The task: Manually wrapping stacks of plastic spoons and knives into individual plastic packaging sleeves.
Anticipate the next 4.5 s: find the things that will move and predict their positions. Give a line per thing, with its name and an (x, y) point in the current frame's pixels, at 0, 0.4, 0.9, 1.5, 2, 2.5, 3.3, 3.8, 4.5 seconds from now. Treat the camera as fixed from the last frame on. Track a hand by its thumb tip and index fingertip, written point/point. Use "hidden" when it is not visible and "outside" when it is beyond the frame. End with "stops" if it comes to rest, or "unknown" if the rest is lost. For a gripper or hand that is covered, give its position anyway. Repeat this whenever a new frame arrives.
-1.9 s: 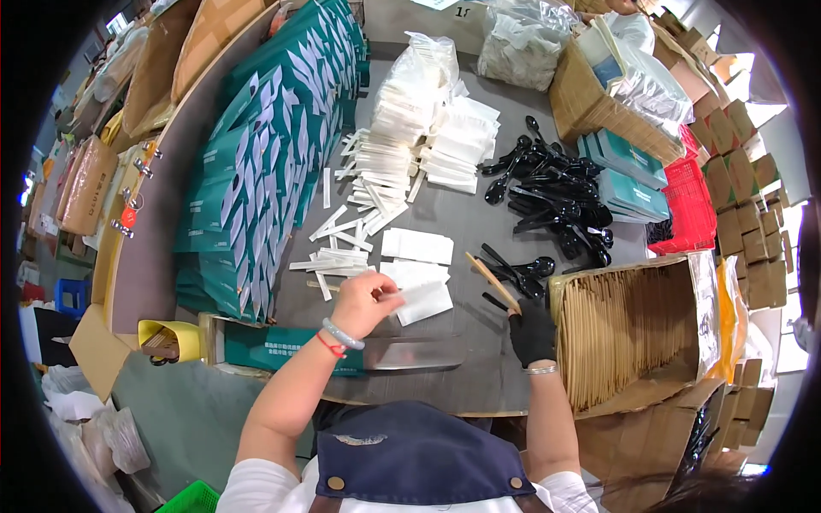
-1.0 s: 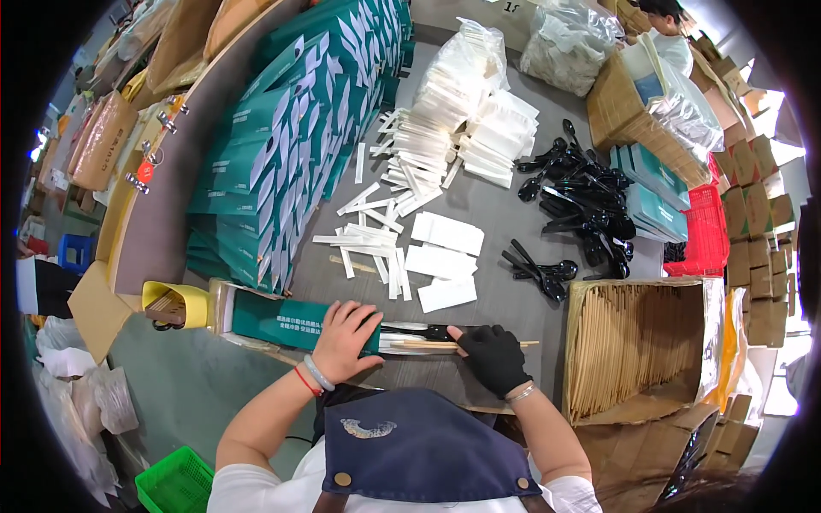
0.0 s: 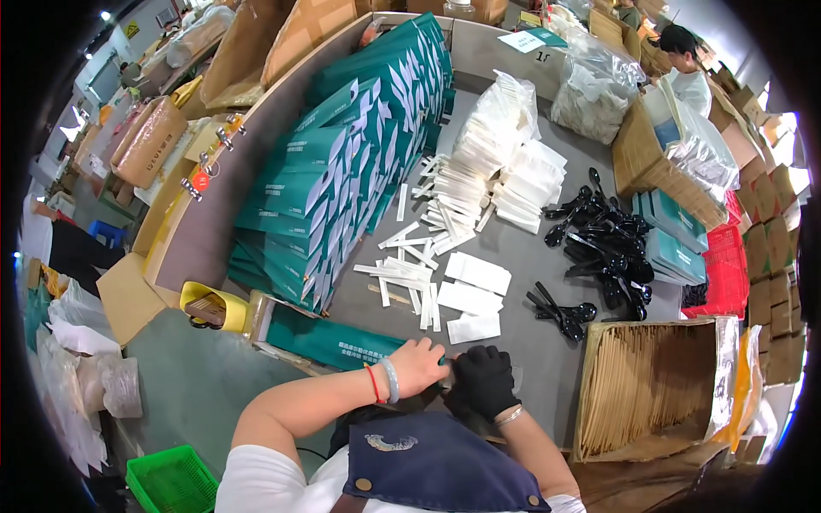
metal loading scoop: (468, 373) (529, 327) (509, 341) (483, 366) (444, 365) (455, 368) stops
teal packaging sleeve: (353, 348) (366, 214) (331, 111) hidden hidden hidden hidden hidden hidden
wooden chopsticks: hidden hidden hidden hidden hidden hidden (550, 284) (455, 368) (439, 374)
black plastic spoon: hidden hidden hidden hidden hidden hidden (559, 312) (458, 373) (438, 363)
white folded napkin: (473, 328) (473, 328) (473, 328) (473, 328) (473, 328) (477, 327) (452, 375) (445, 381) hidden
paper-wrapped toothpick: hidden hidden hidden hidden hidden (433, 294) (448, 374) hidden hidden
left hand: (423, 381)/(442, 370) (373, 236)/(399, 213) (332, 145)/(341, 112) (414, 366)/(386, 313) (427, 343)/(411, 308) (453, 335)/(448, 326) (422, 387)/(429, 373) (425, 397)/(441, 374) (417, 391)/(430, 353)
right hand: (448, 391)/(458, 361) (518, 354)/(545, 328) (499, 367)/(525, 340) (480, 394)/(493, 361) (442, 380)/(456, 353) (618, 405)/(622, 408) (556, 316)/(559, 314) (470, 373)/(473, 367) (463, 385)/(457, 371)

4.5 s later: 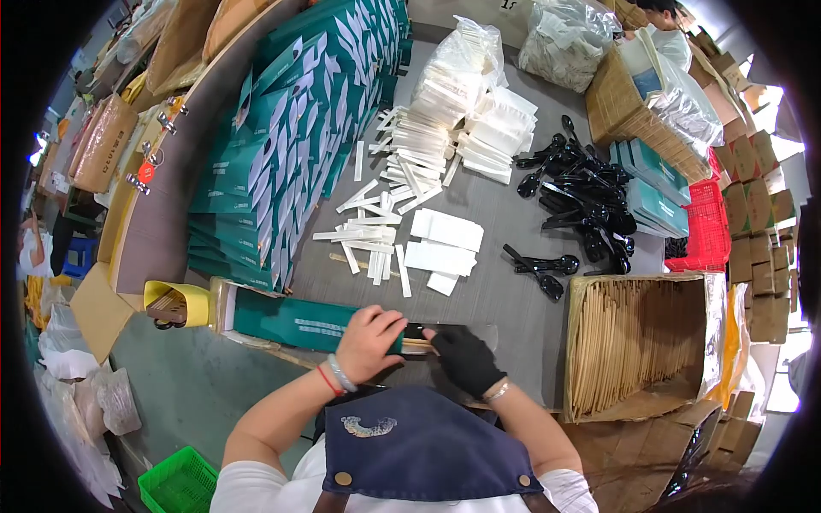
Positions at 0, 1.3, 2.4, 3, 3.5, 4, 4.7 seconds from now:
metal loading scoop: (436, 341) (473, 318) (462, 327) (438, 345) (417, 341) stops
teal packaging sleeve: (321, 326) (251, 135) hidden hidden hidden hidden hidden
black plastic spoon: hidden (534, 272) (534, 272) (534, 272) (534, 272) (534, 272) (478, 324)
white folded napkin: hidden hidden hidden (439, 259) (439, 259) (442, 263) (425, 340)
paper-wrapped toothpick: (403, 271) (403, 271) (403, 271) (403, 271) (398, 260) (434, 264) (422, 341)
left hand: (394, 363)/(403, 322) (261, 143)/(231, 126) (357, 313)/(350, 292) (388, 339)/(350, 291) (390, 277)/(383, 278) (421, 272)/(418, 258) (400, 366)/(409, 350)
right hand: (442, 351)/(434, 338) (474, 342)/(498, 312) (465, 350)/(483, 315) (434, 366)/(446, 330) (605, 352)/(616, 351) (615, 366)/(616, 367) (479, 319)/(483, 314)

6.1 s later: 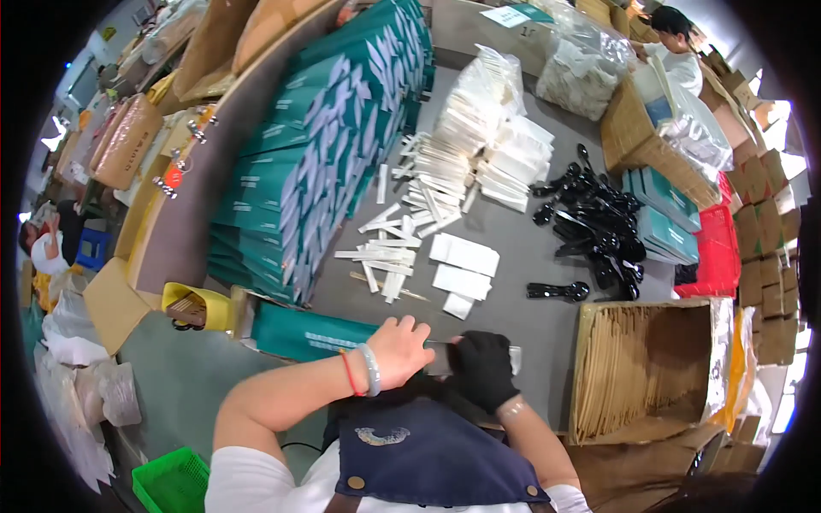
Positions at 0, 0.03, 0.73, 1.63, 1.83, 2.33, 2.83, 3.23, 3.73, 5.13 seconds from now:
metal loading scoop: (449, 359) (447, 357) (476, 359) (440, 357) (440, 357) (440, 357) (440, 357) (440, 357) (440, 357) (474, 344)
teal packaging sleeve: hidden hidden (331, 336) (331, 336) (331, 336) (331, 336) (331, 336) (331, 336) (331, 336) (291, 301)
wooden chopsticks: hidden hidden hidden hidden (627, 363) (551, 292) (540, 293) (521, 309) (504, 339) hidden
black plastic spoon: hidden hidden hidden (559, 290) (559, 290) (559, 290) (552, 290) (544, 301) (469, 358) hidden
white folded napkin: (462, 282) (462, 282) (462, 282) (462, 282) (462, 282) (461, 320) (446, 355) (446, 355) (446, 355) hidden
paper-wrapped toothpick: hidden hidden hidden hidden hidden (446, 324) (440, 361) (440, 361) hidden hidden
left hand: (406, 365)/(422, 353) (401, 360)/(411, 350) (406, 355)/(380, 308) (398, 273)/(399, 270) (448, 290)/(451, 280) (444, 334)/(442, 320) (414, 370)/(423, 356) (399, 377)/(406, 362) (423, 386)/(437, 357) (383, 334)/(397, 326)
right hand: (448, 378)/(459, 342) (451, 376)/(463, 340) (471, 376)/(485, 344) (616, 380)/(621, 384) (618, 383)/(618, 385) (554, 298)/(556, 292) (542, 299)/(546, 294) (528, 307)/(529, 301) (506, 347)/(506, 336) (480, 365)/(499, 335)

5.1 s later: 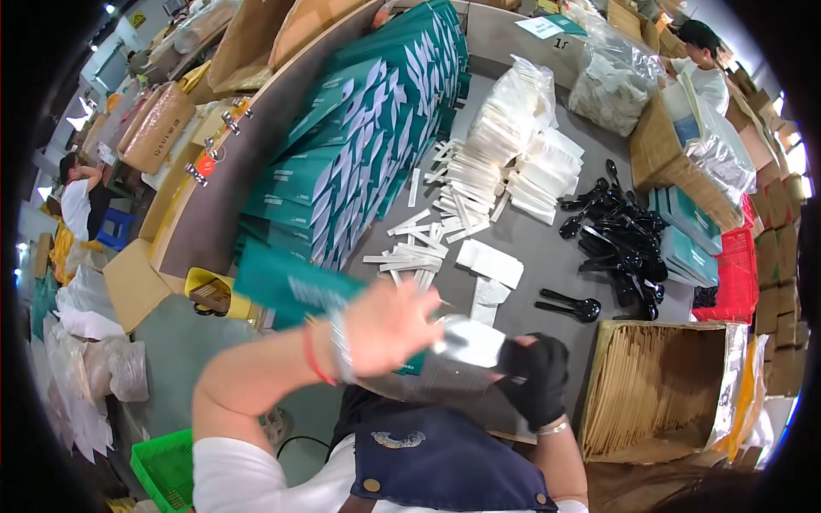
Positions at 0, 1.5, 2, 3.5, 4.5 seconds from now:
metal loading scoop: (493, 350) (490, 370) (447, 361) stops
wooden chopsticks: hidden hidden hidden (549, 284) (473, 363)
black plastic spoon: (566, 309) (566, 309) (566, 309) (561, 308) (462, 352)
white folded napkin: (488, 300) (488, 300) (488, 300) (486, 336) (448, 363)
paper-wrapped toothpick: hidden hidden (393, 282) (479, 332) hidden
left hand: (404, 334)/(419, 327) (420, 357)/(396, 304) (396, 278)/(391, 266) (467, 336)/(464, 332) (408, 377)/(420, 340)
right hand: (496, 373)/(517, 343) (483, 389)/(500, 358) (523, 365)/(538, 342) (560, 315)/(567, 307) (503, 376)/(496, 359)

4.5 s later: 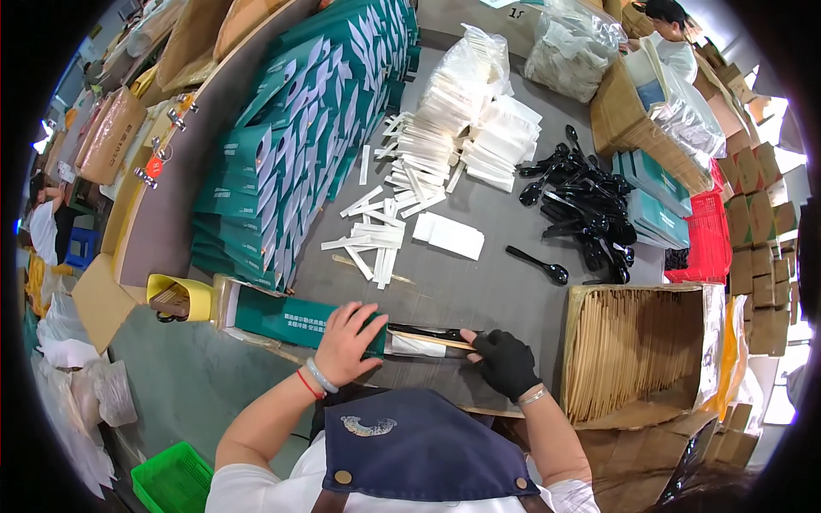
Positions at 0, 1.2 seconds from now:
metal loading scoop: (417, 342) (462, 314)
teal packaging sleeve: (310, 322) (245, 256)
left hand: (378, 362)/(385, 323) (345, 288)/(364, 279)
right hand: (476, 352)/(466, 336) (463, 347)/(482, 312)

